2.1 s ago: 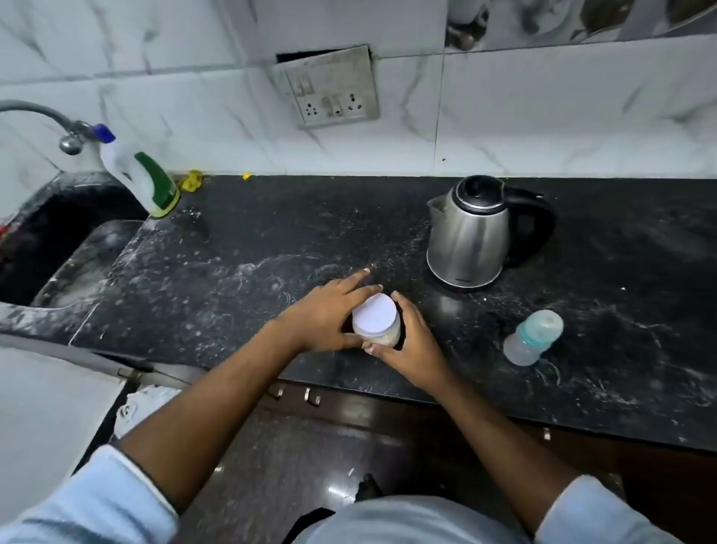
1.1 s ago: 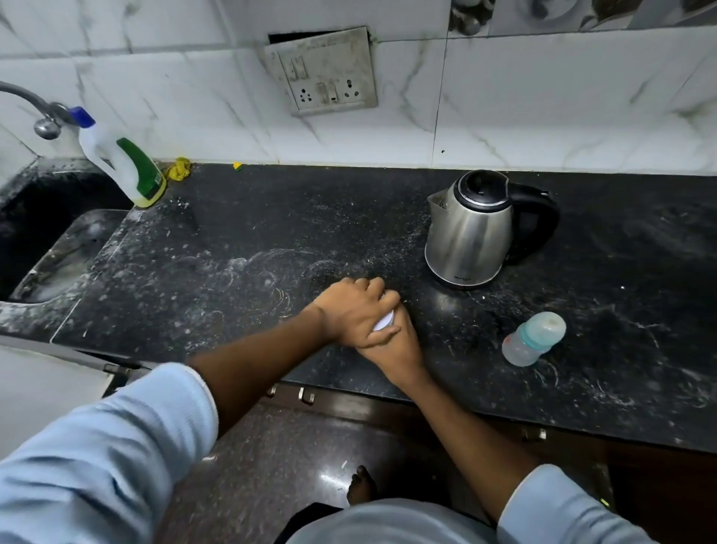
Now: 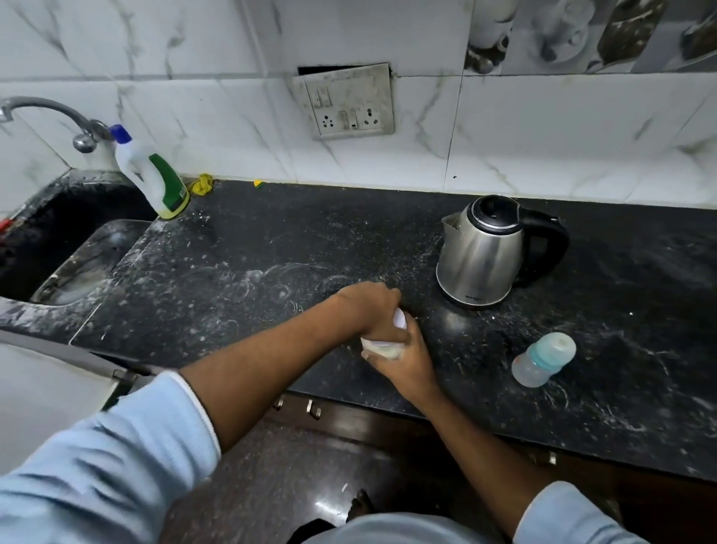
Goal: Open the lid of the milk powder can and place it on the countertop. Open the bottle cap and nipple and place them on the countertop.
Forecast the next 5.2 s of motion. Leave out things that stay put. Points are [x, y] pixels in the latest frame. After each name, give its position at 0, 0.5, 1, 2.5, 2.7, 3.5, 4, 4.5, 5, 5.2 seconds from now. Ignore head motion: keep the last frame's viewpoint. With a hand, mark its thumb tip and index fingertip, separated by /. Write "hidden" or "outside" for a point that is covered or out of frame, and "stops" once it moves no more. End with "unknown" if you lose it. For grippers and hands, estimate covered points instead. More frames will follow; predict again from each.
lilac round jar lid: [398, 319] [323, 323] [327, 337] stops
clear bottle cap: [556, 349] [556, 349] [556, 349] [548, 347] [551, 353] [606, 345] [597, 350] hidden hidden hidden
left hand: [408, 333]/[386, 305] [339, 344]/[316, 293] [339, 357]/[302, 293] [567, 375]/[544, 349] [567, 376]/[544, 350] [570, 378]/[544, 341] [566, 375]/[540, 338] [560, 379]/[548, 359] [555, 380]/[541, 349] [552, 378]/[543, 343]
right hand: [361, 353]/[389, 314] [362, 355]/[394, 315] [362, 355]/[393, 315] [544, 360]/[546, 339] [546, 378]/[525, 327] [597, 358]/[609, 350] [583, 363]/[596, 344] [533, 345]/[556, 337] [558, 372]/[531, 344] [534, 364]/[551, 317]

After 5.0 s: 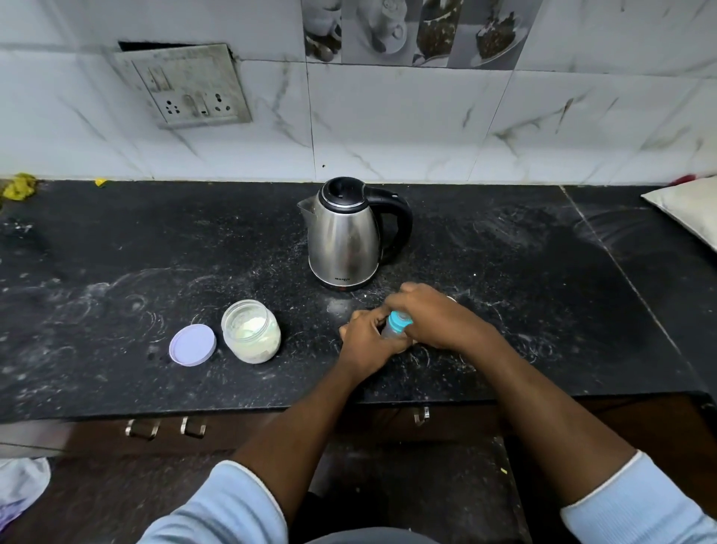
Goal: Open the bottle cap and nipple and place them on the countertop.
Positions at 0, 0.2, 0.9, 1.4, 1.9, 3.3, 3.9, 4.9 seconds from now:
bottle nipple with teal ring: [400, 321] [403, 315] [403, 316] [403, 317] [404, 316] [426, 300] [466, 339] [453, 342]
right hand: [409, 333]/[387, 312] [388, 330]/[400, 285] [402, 336]/[419, 291] [393, 335]/[416, 288] [389, 331]/[420, 290] [416, 312]/[426, 289] [455, 350]/[468, 318] [446, 354]/[464, 326]

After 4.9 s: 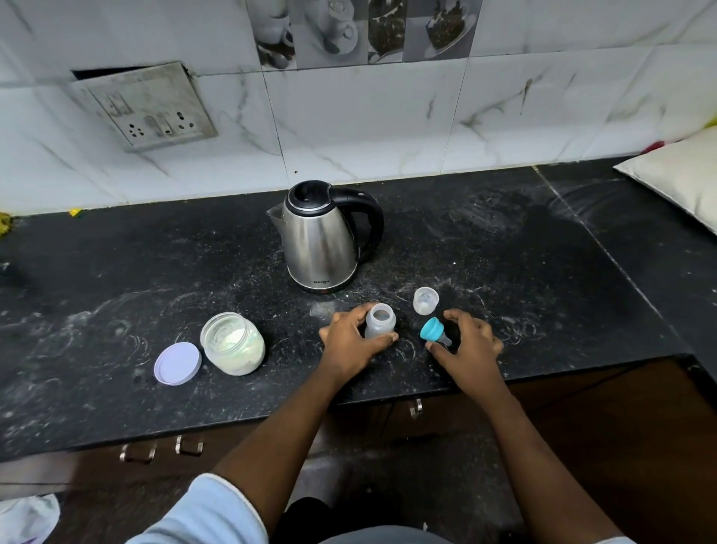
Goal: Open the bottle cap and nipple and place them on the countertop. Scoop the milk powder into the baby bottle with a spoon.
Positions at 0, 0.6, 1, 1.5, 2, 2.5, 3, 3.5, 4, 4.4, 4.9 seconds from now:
small mint-green measuring spoon: hidden hidden hidden hidden hidden hidden hidden [222, 330] [238, 322] [305, 298] [403, 306]
left hand: [399, 335]/[385, 310] [392, 345]/[362, 293] [273, 346]/[251, 313] [249, 355]/[215, 318] [243, 356]/[220, 324] [247, 356]/[218, 324] [244, 356]/[218, 326] [239, 356]/[216, 323] [239, 355]/[216, 321] [258, 335]/[211, 292] [397, 336]/[368, 295]
right hand: [429, 345]/[444, 315] [397, 311]/[401, 288] [296, 301]/[285, 289] [231, 325]/[230, 318] [237, 326]/[237, 321] [219, 318]/[219, 317] [221, 335]/[222, 332] [224, 315]/[230, 324] [253, 308]/[254, 319] [328, 289]/[324, 297] [425, 312]/[421, 313]

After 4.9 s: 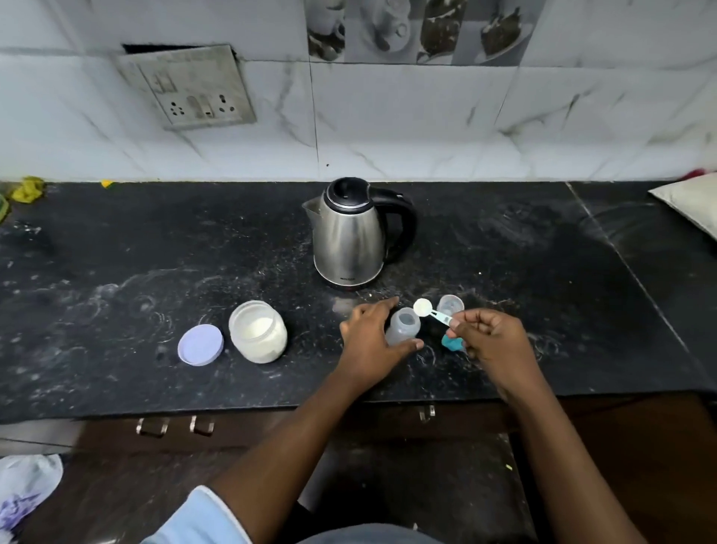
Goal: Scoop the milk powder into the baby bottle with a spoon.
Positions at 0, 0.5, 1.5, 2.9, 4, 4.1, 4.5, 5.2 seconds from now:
small mint-green measuring spoon: [434, 313] [420, 312] [416, 319] [416, 322] [383, 281] [357, 275] [263, 300] [257, 317]
left hand: [423, 342]/[396, 298] [414, 340]/[397, 313] [416, 339]/[397, 309] [414, 340]/[398, 310] [415, 348]/[399, 315] [417, 350]/[397, 310] [329, 348]/[316, 335] [267, 345]/[213, 297]
right hand: [456, 321]/[452, 322] [442, 323]/[438, 321] [436, 327]/[435, 324] [436, 331]/[431, 324] [412, 289]/[403, 284] [389, 279]/[378, 276] [276, 283]/[271, 280] [258, 304]/[256, 306]

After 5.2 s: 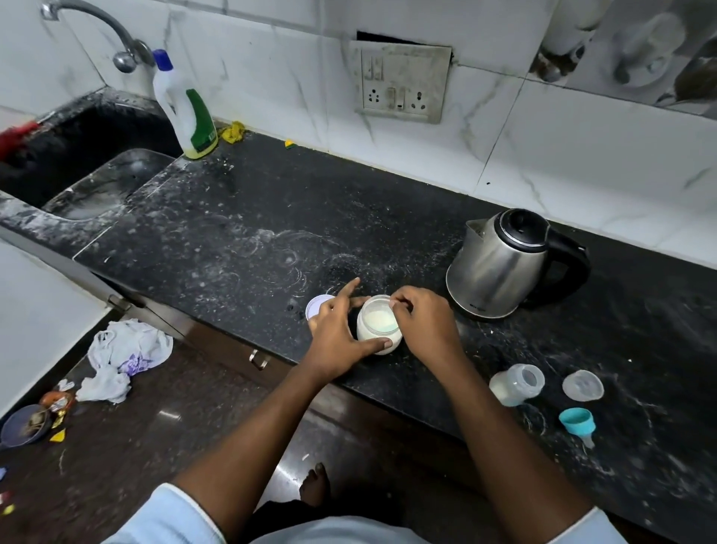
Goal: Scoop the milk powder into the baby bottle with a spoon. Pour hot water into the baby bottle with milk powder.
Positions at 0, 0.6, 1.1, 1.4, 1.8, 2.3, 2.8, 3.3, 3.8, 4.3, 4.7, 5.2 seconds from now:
clear baby bottle: [516, 385] [516, 385] [516, 385] [525, 381] [519, 382] [489, 328] [511, 306] [513, 318] [525, 323] [520, 321] [513, 319] [514, 320]
small mint-green measuring spoon: [387, 313] [387, 321] [388, 327] stops
steel kettle with black handle: [504, 266] [504, 266] [504, 266] [502, 266] [500, 267] [573, 258] [665, 287] [675, 291] [677, 287] [680, 281] [679, 280] [685, 276]
left hand: [391, 344]/[356, 279] [409, 348]/[378, 279] [546, 396]/[538, 322] [545, 405]/[527, 343] [530, 403]/[522, 372] [501, 350]/[494, 310] [529, 329]/[520, 286] [534, 343]/[522, 293] [547, 347]/[544, 297] [545, 346]/[539, 296] [537, 344]/[525, 293] [537, 345]/[526, 295]
right hand: [396, 303]/[392, 303] [604, 336]/[595, 328] [622, 298]/[609, 299] [600, 243]/[573, 269] [585, 252]/[574, 259] [700, 202]/[688, 222] outside outside outside outside outside outside

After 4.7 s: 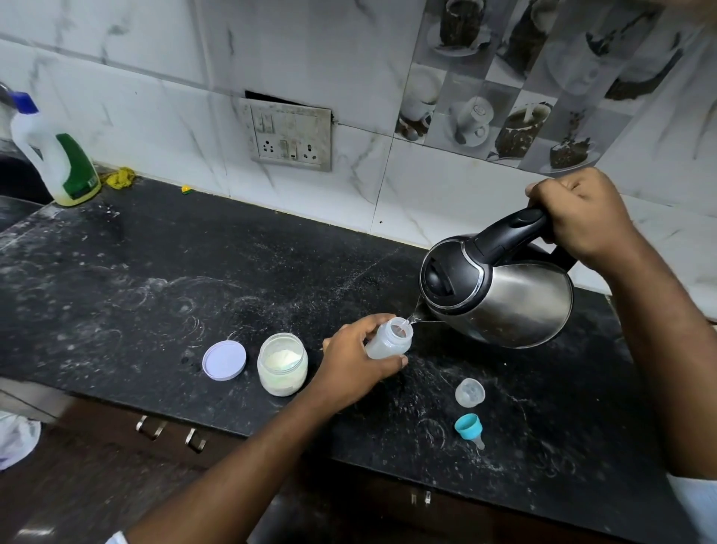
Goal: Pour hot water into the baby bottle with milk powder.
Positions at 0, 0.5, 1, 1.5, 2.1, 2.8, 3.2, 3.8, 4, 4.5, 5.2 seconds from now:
clear baby bottle: [390, 339] [391, 340] [390, 338] [389, 338] [386, 336] [391, 332] [392, 336] [385, 363] [385, 363] [382, 368] [400, 378]
steel kettle with black handle: [496, 290] [498, 287] [499, 285] [497, 285] [490, 283] [488, 290] [469, 290] [399, 280] [390, 283] [388, 283] [393, 284]
left hand: [412, 359]/[400, 315] [412, 359]/[401, 316] [412, 358]/[401, 314] [410, 359]/[399, 317] [408, 357]/[400, 315] [413, 353]/[402, 311] [409, 358]/[398, 321] [395, 382]/[387, 347] [395, 382]/[388, 346] [392, 385]/[386, 349] [410, 398]/[405, 361]
right hand: [528, 186]/[542, 226] [532, 182]/[546, 220] [535, 180]/[545, 220] [530, 178]/[544, 218] [524, 178]/[538, 216] [533, 192]/[539, 230] [549, 232]/[541, 248] [463, 268]/[456, 268] [452, 268]/[446, 273] [445, 268]/[440, 271] [510, 303]/[506, 300]

